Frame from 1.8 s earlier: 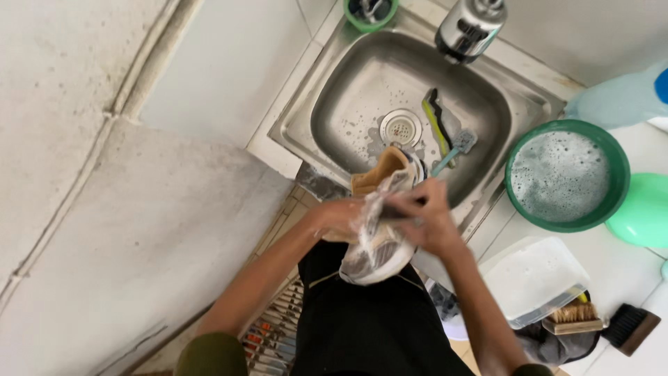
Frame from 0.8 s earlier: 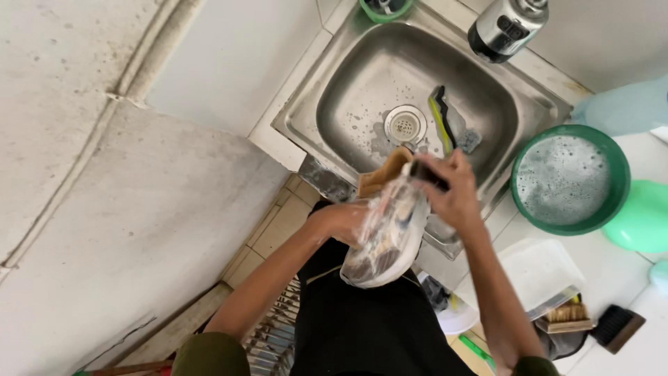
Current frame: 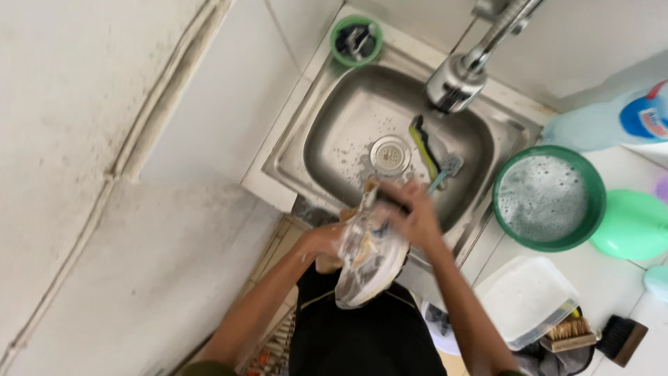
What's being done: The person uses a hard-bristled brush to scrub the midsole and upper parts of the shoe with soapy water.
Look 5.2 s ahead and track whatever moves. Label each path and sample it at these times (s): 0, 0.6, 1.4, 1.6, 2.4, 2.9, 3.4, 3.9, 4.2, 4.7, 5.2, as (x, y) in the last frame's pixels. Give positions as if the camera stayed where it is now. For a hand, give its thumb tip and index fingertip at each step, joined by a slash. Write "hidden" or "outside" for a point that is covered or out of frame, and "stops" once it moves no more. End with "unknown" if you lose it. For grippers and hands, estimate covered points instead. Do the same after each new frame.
tan and white sneaker: (369, 245) (410, 200) (459, 241) (451, 233) (485, 194) (472, 218) (427, 206) (412, 192) (423, 186) (414, 191) (403, 203)
small dark scrub brush with white bristles: (391, 198) (458, 229) (518, 288) (542, 296) (467, 260) (535, 273) (520, 240) (461, 237) (415, 240) (460, 206) (521, 290)
left hand: (364, 282)/(386, 217) (398, 199)/(418, 178) (454, 215)/(480, 200) (446, 209)/(480, 194) (444, 207)/(435, 229) (467, 264)/(499, 217) (405, 264)/(433, 236) (407, 256)/(440, 226) (399, 260)/(431, 229) (399, 261)/(427, 223) (372, 226)/(411, 210)
right hand: (382, 211)/(379, 188) (480, 239)/(471, 214) (500, 288)/(525, 295) (530, 284)/(551, 301) (448, 250)/(482, 241) (511, 242)/(569, 259) (498, 221)/(538, 214) (435, 231)/(478, 219) (378, 243)/(415, 215) (430, 189)/(476, 173) (504, 292)/(532, 282)

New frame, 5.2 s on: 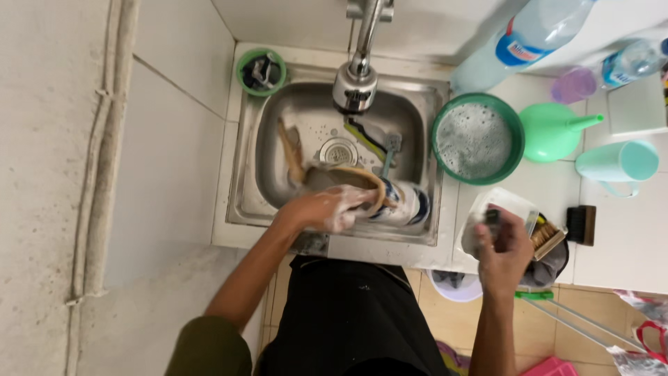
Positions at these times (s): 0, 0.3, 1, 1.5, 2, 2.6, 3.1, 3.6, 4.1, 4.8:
small dark scrub brush with white bristles: (491, 225) (382, 244) (421, 221) (412, 218) (396, 217) (425, 207) (424, 204) (426, 218) (403, 216) (418, 194)
left hand: (348, 228)/(375, 198) (376, 246)/(394, 226) (395, 198)/(400, 206) (394, 190)/(404, 178) (394, 170)/(404, 194) (398, 201)/(411, 191) (396, 194)/(411, 194) (393, 200)/(402, 202) (391, 177)/(411, 221) (397, 193)/(398, 183)
right hand: (478, 233)/(496, 214) (375, 252)/(368, 247) (411, 235)/(408, 218) (405, 227)/(395, 216) (389, 231)/(383, 219) (412, 222)/(414, 202) (410, 219)/(413, 198) (414, 230)/(417, 208) (392, 228)/(387, 215) (408, 204)/(405, 188)

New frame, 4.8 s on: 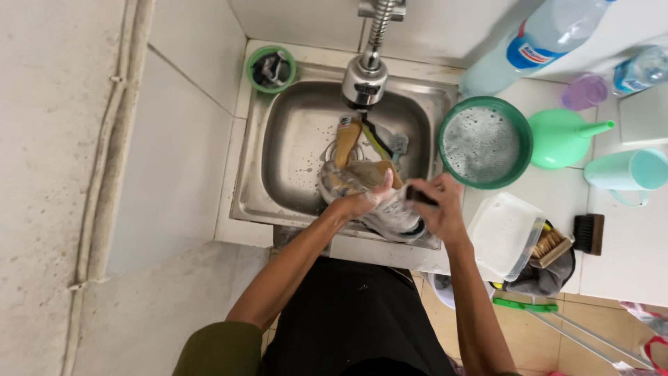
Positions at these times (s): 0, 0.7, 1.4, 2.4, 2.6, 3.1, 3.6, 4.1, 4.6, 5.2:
tan and white sneaker: (369, 190) (374, 198) (372, 190) (372, 196) (370, 195) (359, 190) (386, 191) (392, 208) (372, 215) (361, 229)
small dark scrub brush with white bristles: (421, 195) (411, 215) (466, 230) (401, 213) (404, 204) (409, 215) (465, 211) (441, 208) (410, 178) (393, 211)
left hand: (400, 193)/(402, 185) (397, 186)/(406, 191) (411, 210)/(396, 221) (375, 177)/(402, 197) (385, 182)/(385, 171) (411, 211)/(409, 200) (376, 170)/(382, 181) (389, 188)/(381, 174) (375, 159)/(386, 159) (380, 239)/(388, 218)
right hand: (410, 205)/(409, 188) (401, 230)/(400, 207) (451, 238)/(459, 219) (394, 226)/(385, 214) (406, 211)/(401, 198) (401, 228)/(398, 216) (489, 213)/(480, 195) (430, 212)/(450, 192) (407, 182)/(418, 168) (390, 214)/(397, 210)

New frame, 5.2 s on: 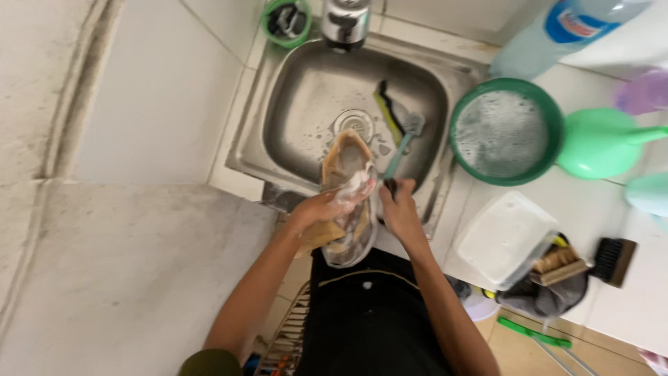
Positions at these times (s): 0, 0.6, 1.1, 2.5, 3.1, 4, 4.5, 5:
tan and white sneaker: (350, 201) (352, 195) (352, 180) (348, 175) (360, 180) (361, 188) (360, 192) (352, 209)
small dark scrub brush with white bristles: (389, 190) (383, 160) (366, 193) (359, 140) (382, 176) (367, 204) (351, 236) (365, 177)
left hand: (366, 214)/(381, 195) (353, 180)/(354, 168) (346, 152)/(363, 147) (343, 169)/(347, 157) (363, 173)/(375, 165) (358, 192)/(352, 165) (362, 237)/(355, 194) (365, 252)/(356, 205)
right hand: (383, 192)/(395, 190) (372, 169)/(388, 161) (359, 187)/(377, 178) (346, 146)/(354, 125) (380, 172)/(384, 167) (363, 238)/(346, 214) (356, 250)/(344, 233) (361, 191)/(355, 163)

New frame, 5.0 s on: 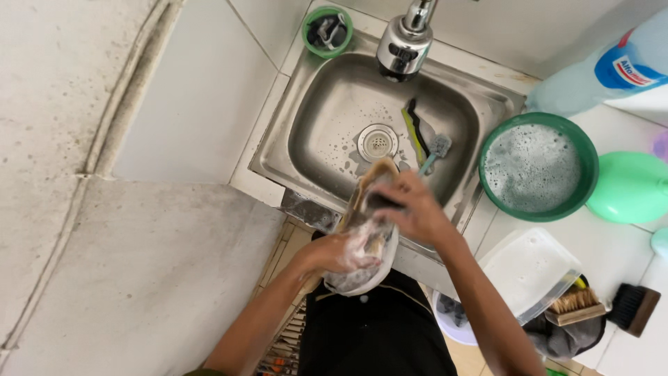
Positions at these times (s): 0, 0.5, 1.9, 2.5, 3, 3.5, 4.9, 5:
tan and white sneaker: (367, 230) (367, 222) (323, 196) (328, 200) (337, 183) (353, 194) (450, 178) (409, 173)
small dark scrub brush with white bristles: (384, 201) (400, 189) (350, 186) (379, 162) (399, 144) (388, 184) (468, 204) (506, 151)
left hand: (377, 276)/(371, 226) (381, 239)/(384, 208) (319, 187)/(347, 185) (317, 251)/(333, 212) (354, 179)/(358, 158) (379, 212)/(387, 141) (439, 209)/(454, 151) (430, 217)/(462, 164)
right hand: (379, 214)/(375, 186) (385, 215)/(388, 188) (331, 204)/(344, 179) (365, 158)/(380, 155) (387, 149)/(407, 147) (385, 175)/(412, 162) (461, 186)/(500, 187) (475, 153)/(516, 153)

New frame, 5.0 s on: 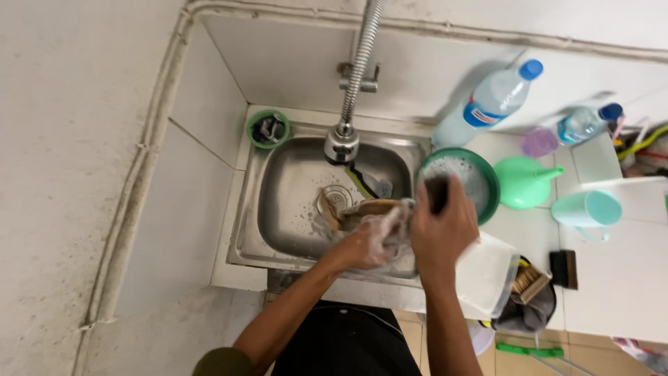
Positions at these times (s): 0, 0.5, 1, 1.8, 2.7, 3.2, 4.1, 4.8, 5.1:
tan and white sneaker: (374, 228) (369, 237) (375, 223) (346, 247) (346, 241) (366, 250) (349, 230) (348, 234) (346, 224)
small dark scrub brush with white bristles: (436, 194) (414, 230) (381, 247) (393, 267) (385, 251) (392, 249) (405, 244) (403, 253) (480, 276)
left hand: (402, 258)/(410, 210) (395, 273)/(397, 233) (376, 233)/(371, 203) (346, 281)/(361, 268) (365, 262)/(367, 251) (369, 278)/(365, 278) (355, 240)/(352, 233) (341, 225)/(329, 213) (354, 249)/(352, 236)
right hand: (416, 201)/(443, 194) (399, 238)/(419, 226) (374, 246)/(389, 229) (382, 285)/(377, 267) (376, 266)/(380, 246) (382, 241)/(357, 247) (377, 255)/(395, 243) (385, 243)/(405, 253) (446, 258)/(467, 275)

